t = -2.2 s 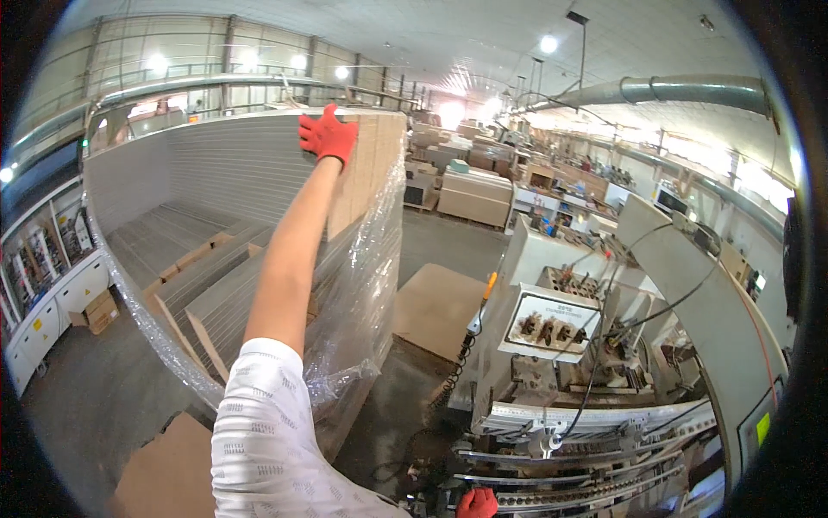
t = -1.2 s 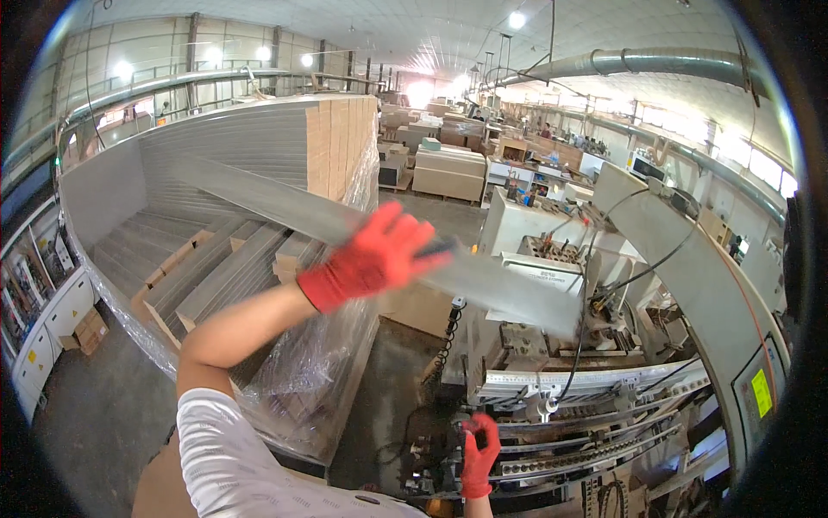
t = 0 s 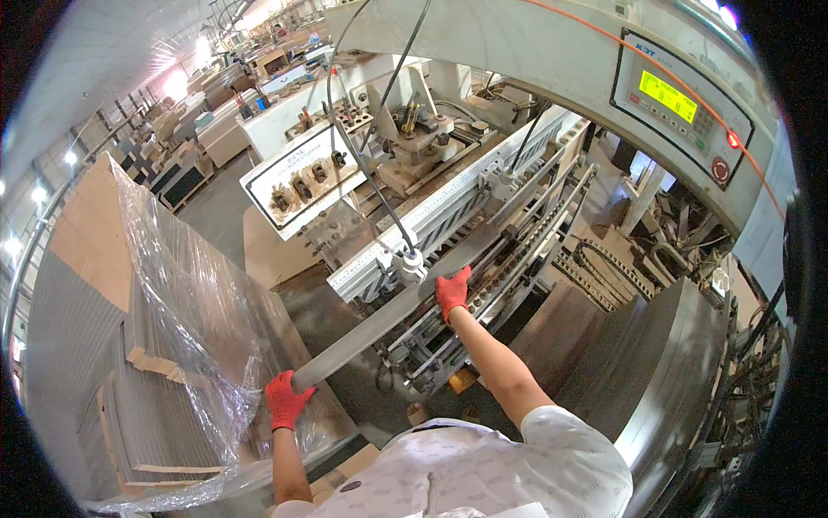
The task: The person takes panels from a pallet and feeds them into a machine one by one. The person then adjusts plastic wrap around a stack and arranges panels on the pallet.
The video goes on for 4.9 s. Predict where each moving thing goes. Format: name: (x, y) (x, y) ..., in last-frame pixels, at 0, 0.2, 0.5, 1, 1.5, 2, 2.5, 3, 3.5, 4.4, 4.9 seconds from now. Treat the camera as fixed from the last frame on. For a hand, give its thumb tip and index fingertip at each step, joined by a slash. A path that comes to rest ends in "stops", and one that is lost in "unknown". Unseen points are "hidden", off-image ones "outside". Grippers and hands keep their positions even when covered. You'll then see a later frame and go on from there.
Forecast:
long narrow grey panel: (417, 295) (411, 289) (415, 288) (412, 287) (400, 298) (401, 299) (400, 299) (399, 298) (422, 306) (594, 382) hidden
left hand: (314, 390)/(294, 373) (313, 384)/(293, 368) (321, 381)/(300, 364) (322, 379)/(302, 364) (329, 376)/(305, 367) (329, 376)/(304, 366) (329, 377)/(304, 365) (321, 376)/(306, 361) (322, 390)/(316, 370) (465, 426)/(472, 397) (354, 403)/(358, 382)
right hand: (441, 277)/(464, 263) (432, 274)/(443, 262) (450, 270)/(455, 264) (451, 270)/(455, 262) (454, 310)/(451, 301) (454, 311)/(451, 303) (456, 310)/(452, 302) (443, 299)/(442, 295) (380, 332)/(375, 336) (567, 397)/(591, 393) (560, 387)/(562, 386)

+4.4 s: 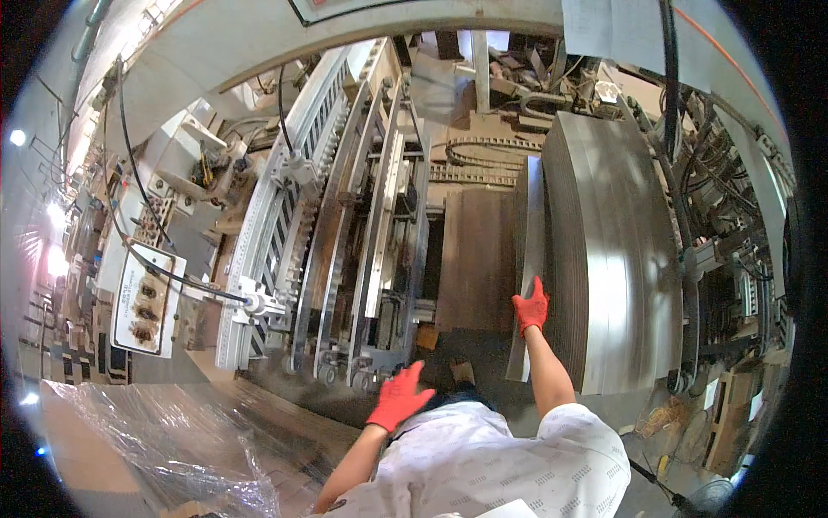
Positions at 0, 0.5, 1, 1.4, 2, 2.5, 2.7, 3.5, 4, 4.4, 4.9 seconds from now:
long narrow grey panel: hidden hidden hidden hidden (121, 514) (289, 393) (318, 348) (308, 333) (291, 376) (285, 385) (291, 341)
left hand: (433, 393)/(420, 363) (317, 443)/(308, 423) unknown
right hand: (517, 297)/(538, 277) (506, 291)/(507, 288) (371, 355)/(368, 337) (382, 343)/(382, 329) (292, 438)/(261, 404) (385, 243)/(372, 245) (350, 249)/(356, 249) (331, 277)/(330, 263) (293, 322)/(282, 309) (282, 326)/(271, 314) (290, 313)/(281, 303)

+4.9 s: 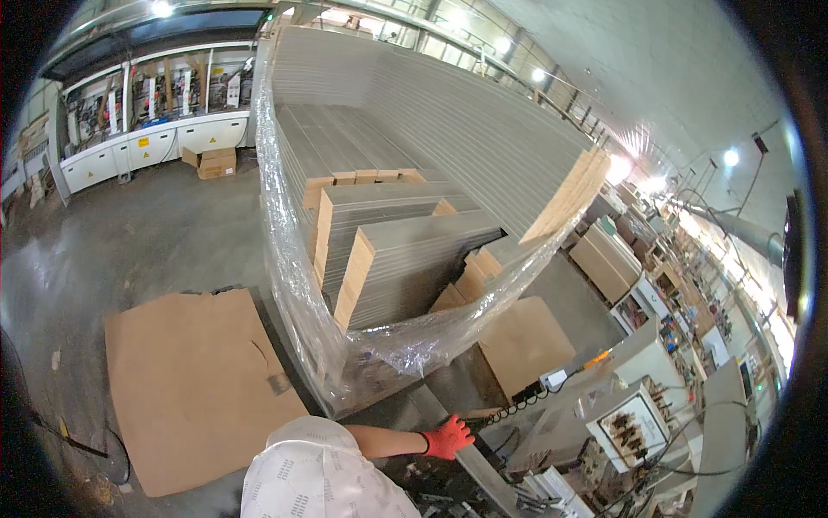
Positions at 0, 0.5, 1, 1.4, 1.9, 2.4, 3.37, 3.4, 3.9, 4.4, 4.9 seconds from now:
long narrow grey panel: (498, 490) (494, 485) (496, 491) (491, 485) outside outside hidden hidden hidden hidden hidden
long narrow grey panel: hidden hidden hidden hidden hidden hidden (514, 104) (515, 103) (507, 103) (555, 405) (486, 513)
left hand: (452, 457)/(469, 442) (452, 447)/(463, 438) (443, 447)/(466, 433) (438, 440)/(463, 428) (408, 504)/(446, 503) outside (578, 153)/(542, 133) (573, 149)/(537, 132) (553, 163)/(567, 152) (556, 348)/(573, 333) (422, 357)/(431, 357)
right hand: (517, 505)/(527, 500) outside outside (465, 505)/(467, 502) outside outside outside outside outside outside outside

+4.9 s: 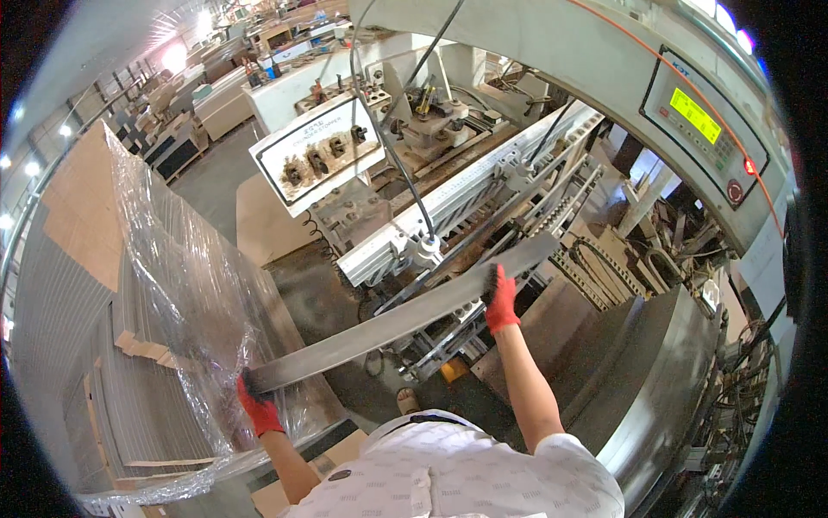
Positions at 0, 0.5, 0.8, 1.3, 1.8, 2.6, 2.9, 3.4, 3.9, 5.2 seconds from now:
long narrow grey panel: (408, 317) (392, 293) (400, 288) (403, 289) (396, 288) (388, 293) (389, 294) (386, 294) (406, 286) hidden
left hand: (236, 380)/(237, 368) (261, 378)/(263, 371) (277, 375)/(271, 368) (286, 374)/(277, 371) (307, 367)/(282, 354) (321, 362)/(302, 339) (325, 361)/(304, 340) (318, 364)/(302, 343) (309, 374)/(301, 355) (436, 422)/(434, 398)
right hand: (500, 267)/(494, 265) (437, 262)/(447, 256) (451, 260)/(457, 253) (472, 268)/(475, 258) (471, 251)/(469, 251) (462, 254)/(458, 241) (464, 254)/(461, 236) (455, 265)/(452, 261) (396, 310)/(392, 308) (562, 386)/(569, 382)

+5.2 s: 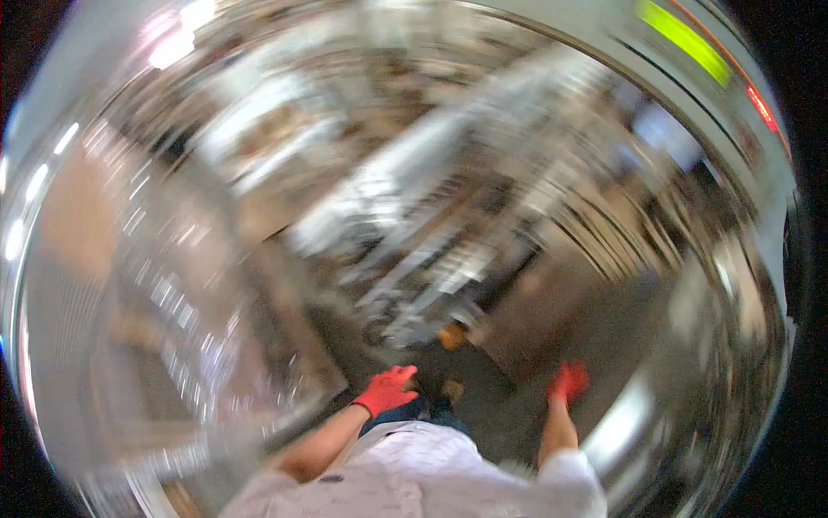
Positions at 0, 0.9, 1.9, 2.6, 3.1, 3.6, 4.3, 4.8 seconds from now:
clear plastic stretch wrap: (188, 324) (188, 324) (188, 324) (188, 324) (105, 497) (96, 500) (89, 490) (94, 485)
left hand: (417, 398)/(416, 372) (377, 486)/(361, 477) outside outside outside/(146, 517) unknown
right hand: (560, 363)/(568, 358) (291, 427)/(275, 418) (110, 496)/(96, 488) unknown

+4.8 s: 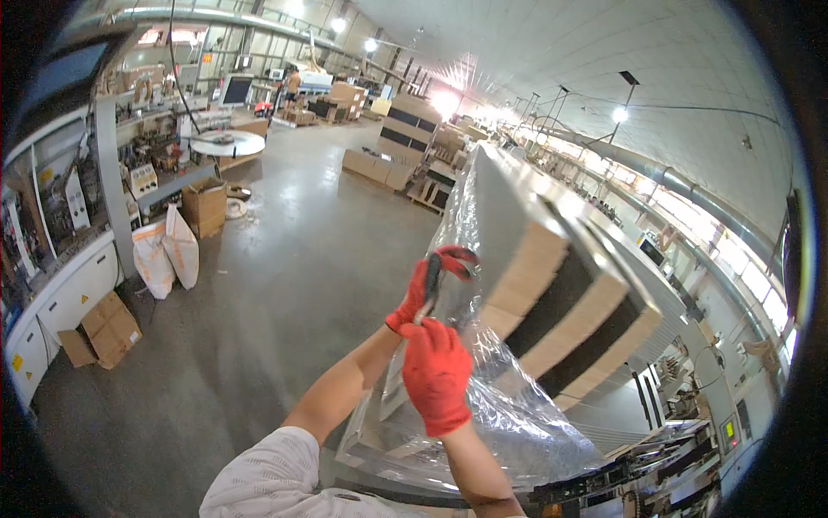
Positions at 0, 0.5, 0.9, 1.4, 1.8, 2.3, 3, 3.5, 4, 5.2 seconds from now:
clear plastic stretch wrap: (485, 388) (447, 359) (437, 387) (417, 382) (434, 307) (469, 292) (468, 315) (439, 313) (424, 332) (424, 332)
bundle of grey panels: (505, 220) (505, 220) (505, 220) (505, 220) (505, 220) (505, 220) (505, 220) (505, 220) (487, 196) (504, 237)
left hand: (438, 261)/(466, 268) (419, 315)/(435, 286) (445, 315)/(457, 307) (411, 340)/(420, 331) (481, 172)/(470, 163) (494, 159)/(506, 147) (466, 193)/(475, 187) (468, 172)/(477, 165) (489, 152)/(500, 155) (501, 163)/(508, 159)
right hand: (413, 345)/(409, 332) (382, 367)/(389, 356) (450, 383)/(473, 390) (407, 417)/(409, 425) (489, 403)/(517, 411) (527, 218)/(544, 171) (514, 227)/(531, 178) (532, 224)/(546, 187) (527, 297)/(539, 243) (579, 426)/(654, 350)

